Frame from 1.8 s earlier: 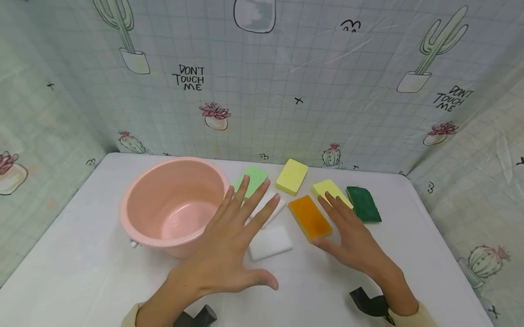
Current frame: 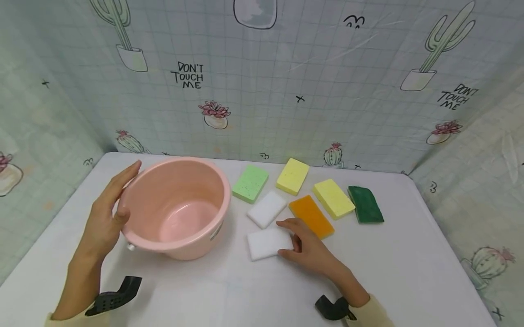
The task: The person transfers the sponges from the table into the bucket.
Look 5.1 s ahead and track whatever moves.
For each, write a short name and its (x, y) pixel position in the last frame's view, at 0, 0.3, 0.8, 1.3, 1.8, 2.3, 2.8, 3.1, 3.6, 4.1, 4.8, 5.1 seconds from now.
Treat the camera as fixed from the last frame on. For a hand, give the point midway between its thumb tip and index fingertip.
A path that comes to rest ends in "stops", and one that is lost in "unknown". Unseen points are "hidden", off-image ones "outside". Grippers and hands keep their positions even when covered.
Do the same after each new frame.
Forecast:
white sponge: (269, 243) (269, 243) (270, 242) (269, 243) (269, 243) (272, 231) (268, 204) (260, 189) (225, 183) (193, 190) (174, 201) (170, 205)
right hand: (276, 239) (278, 242) (277, 241) (277, 242) (277, 242) (281, 234) (279, 209) (272, 195) (239, 187) (208, 190) (184, 198) (180, 201)

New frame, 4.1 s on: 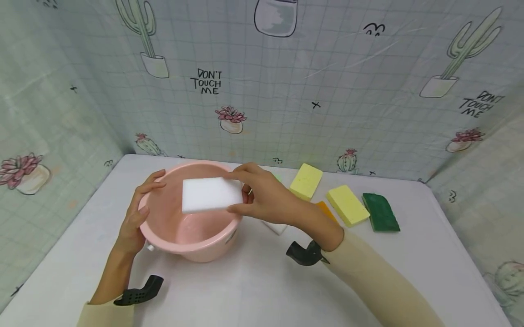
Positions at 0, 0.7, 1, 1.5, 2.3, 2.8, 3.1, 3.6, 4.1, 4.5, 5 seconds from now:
white sponge: (212, 194) (194, 204) (189, 208) (185, 218) (186, 222) (193, 228) (198, 229) stops
right hand: (226, 194) (202, 201) (197, 204) (195, 214) (195, 218) (198, 219) (195, 217) (201, 206) (220, 189) (243, 178) (255, 184)

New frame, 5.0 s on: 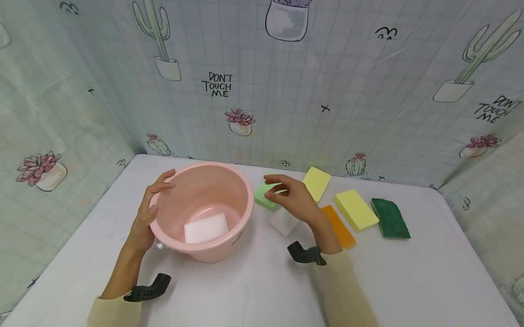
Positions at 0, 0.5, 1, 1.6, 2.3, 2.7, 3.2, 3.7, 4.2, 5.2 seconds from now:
light green sponge: (269, 192) (269, 192) (269, 192) (272, 190) (270, 193) (269, 193) (268, 193) (268, 194) (267, 194) (266, 173)
right hand: (262, 186) (276, 186) (278, 187) (279, 188) (281, 190) (275, 192) (272, 195) (272, 197) (273, 197) (281, 180)

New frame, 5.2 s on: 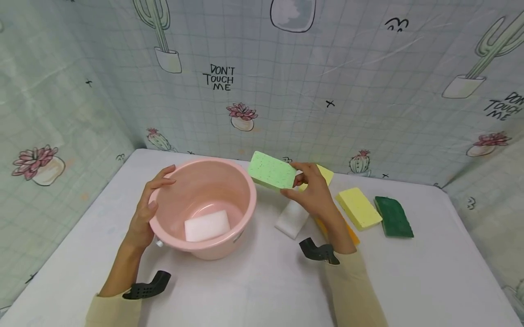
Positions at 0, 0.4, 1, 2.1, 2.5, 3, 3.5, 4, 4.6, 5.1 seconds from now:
light green sponge: (272, 172) (277, 164) (249, 166) (203, 199) (198, 207) (200, 208) (197, 209) (196, 211) (201, 220) (198, 219)
right hand: (284, 178) (290, 171) (267, 173) (220, 199) (215, 202) (211, 200) (209, 201) (208, 205) (202, 201) (207, 203)

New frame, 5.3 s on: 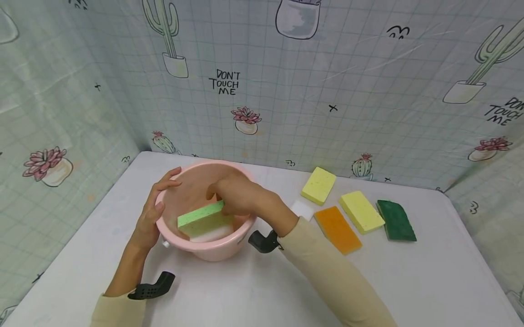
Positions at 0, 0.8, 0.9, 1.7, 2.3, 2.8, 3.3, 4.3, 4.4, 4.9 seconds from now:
light green sponge: (203, 220) (215, 220) stops
right hand: (214, 206) (210, 202) (210, 200) (239, 190) (268, 192) (300, 195) (324, 206) (344, 236) stops

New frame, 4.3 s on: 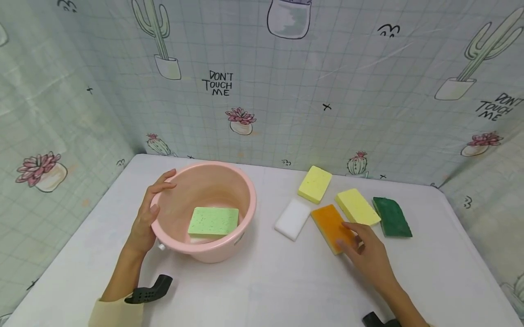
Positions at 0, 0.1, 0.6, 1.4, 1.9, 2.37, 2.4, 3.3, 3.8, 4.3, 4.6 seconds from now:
orange sponge: (333, 228) (333, 228) (333, 228) (334, 226) (335, 221) (320, 218) (320, 217) (268, 202) (233, 199) (216, 198) (207, 201)
right hand: (340, 234) (341, 234) (338, 235) (339, 236) (342, 233) (329, 231) (328, 231) (284, 211) (251, 202) (232, 198) (223, 198)

